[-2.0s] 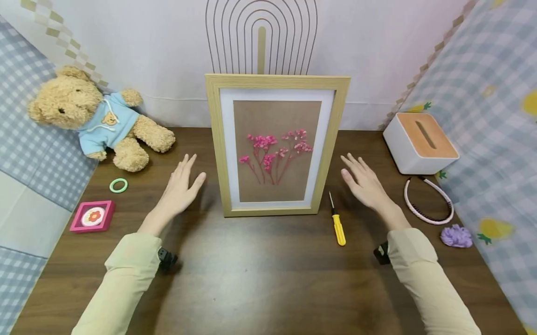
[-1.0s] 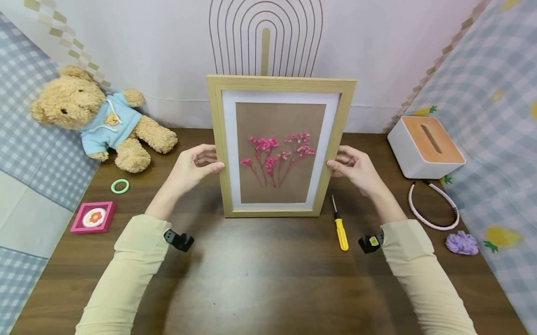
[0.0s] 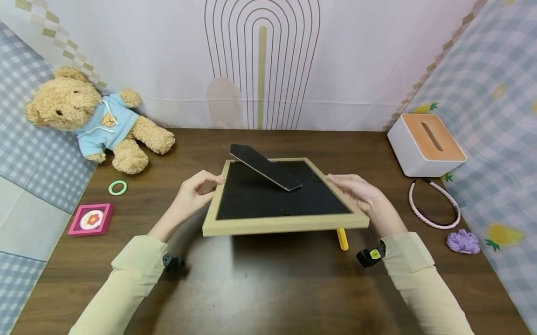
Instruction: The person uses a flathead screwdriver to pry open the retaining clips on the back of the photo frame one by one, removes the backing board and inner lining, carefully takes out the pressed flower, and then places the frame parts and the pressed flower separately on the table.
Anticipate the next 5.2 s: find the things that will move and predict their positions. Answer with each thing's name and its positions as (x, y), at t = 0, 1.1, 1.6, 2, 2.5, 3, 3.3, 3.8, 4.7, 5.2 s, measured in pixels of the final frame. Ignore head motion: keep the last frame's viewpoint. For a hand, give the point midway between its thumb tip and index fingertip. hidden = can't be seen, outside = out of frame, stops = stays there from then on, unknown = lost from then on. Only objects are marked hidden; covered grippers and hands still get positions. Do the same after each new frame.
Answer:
yellow-handled screwdriver: (341, 235) (341, 235) (341, 235) (338, 221) (336, 198) (333, 180) (312, 182) (260, 205) (253, 209) (255, 212)
left hand: (222, 187) (230, 197) (230, 195) (229, 196) (228, 196) (228, 203) (229, 204) stops
right hand: (326, 178) (315, 187) (317, 189) (339, 221) (343, 204) (337, 183) (320, 186) (271, 207) (267, 212) (267, 215)

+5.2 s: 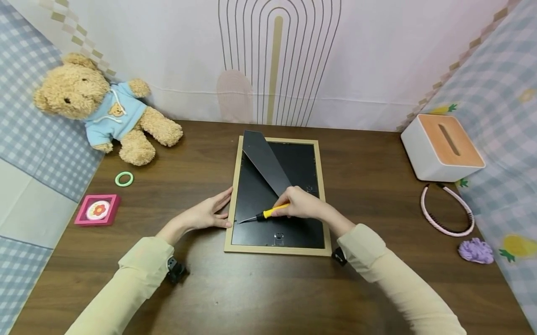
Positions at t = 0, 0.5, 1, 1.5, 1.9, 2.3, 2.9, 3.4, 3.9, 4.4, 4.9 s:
yellow-handled screwdriver: (266, 214) (265, 213) (264, 211) (261, 212) (259, 212) (249, 211) (236, 209) (267, 202) (269, 186) (270, 161) (269, 157)
left hand: (235, 205) (235, 205) (235, 206) (234, 209) (235, 209) (235, 209) (236, 209) (235, 209) (235, 186) (242, 164) (242, 164)
right hand: (275, 215) (276, 214) (272, 211) (266, 213) (264, 214) (254, 213) (240, 208) (272, 203) (273, 188) (273, 162) (271, 159)

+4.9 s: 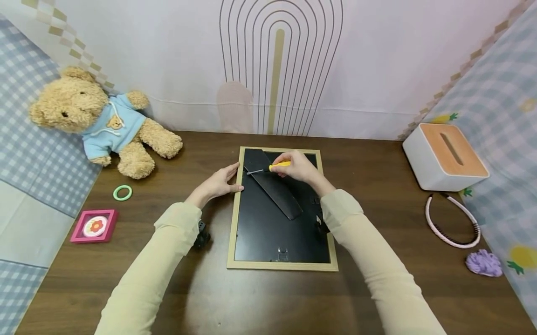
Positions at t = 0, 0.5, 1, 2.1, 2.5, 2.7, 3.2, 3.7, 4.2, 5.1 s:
yellow-handled screwdriver: (271, 167) (265, 168) (256, 169) (258, 167) (265, 168) (267, 168) (264, 159) (264, 162) (255, 160) (263, 162)
right hand: (273, 169) (266, 168) (258, 171) (258, 167) (266, 169) (267, 169) (263, 162) (265, 165) (256, 164) (264, 165)

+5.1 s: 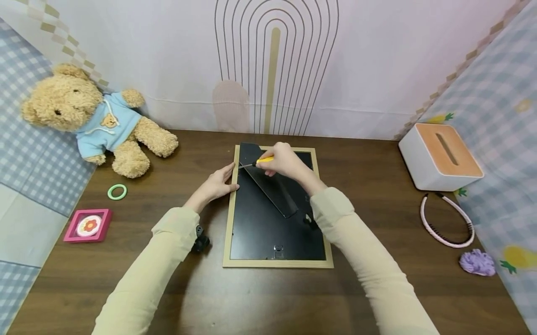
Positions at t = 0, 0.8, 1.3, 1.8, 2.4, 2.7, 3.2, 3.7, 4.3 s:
wooden photo frame: (277, 203) (277, 219) (278, 223) (278, 224) (282, 214) (287, 212) (289, 209) stops
yellow-handled screwdriver: (259, 162) (315, 169) (313, 173) (307, 177) (308, 175) (302, 176) (282, 185) (267, 186) (262, 186)
left hand: (239, 173) (225, 199) (232, 164) (241, 173) (232, 188) (231, 197) (230, 211) (234, 190) (234, 191)
right hand: (259, 164) (315, 170) (313, 175) (308, 178) (309, 177) (303, 179) (283, 188) (268, 188) (263, 188)

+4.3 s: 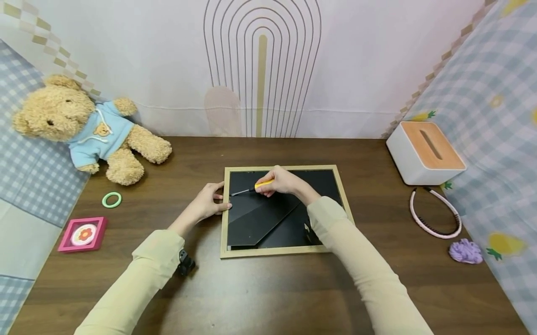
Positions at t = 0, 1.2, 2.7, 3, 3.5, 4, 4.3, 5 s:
yellow-handled screwdriver: (256, 187) (237, 179) (266, 173) (286, 169) (302, 174) (301, 180) (299, 181) (293, 187)
left hand: (229, 193) (229, 194) (229, 194) (228, 196) (231, 178) (242, 176) (241, 188) (239, 225)
right hand: (257, 189) (238, 187) (267, 174) (286, 169) (302, 176) (303, 181) (300, 182) (294, 188)

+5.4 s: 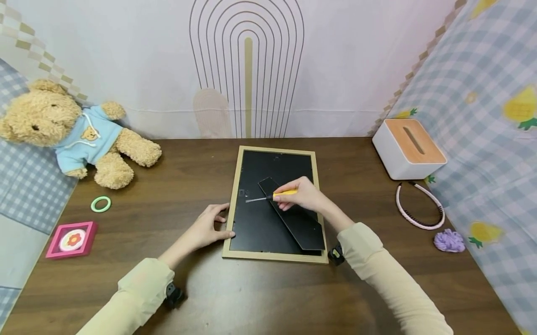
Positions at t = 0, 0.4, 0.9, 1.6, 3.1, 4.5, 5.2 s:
yellow-handled screwdriver: (274, 196) (263, 213) (259, 212) (254, 214) (241, 210) (273, 178) (258, 180)
left hand: (234, 219) (234, 217) (234, 217) (235, 217) (234, 215) (233, 225) (231, 190)
right hand: (276, 198) (266, 214) (262, 213) (256, 217) (243, 214) (274, 181) (260, 183)

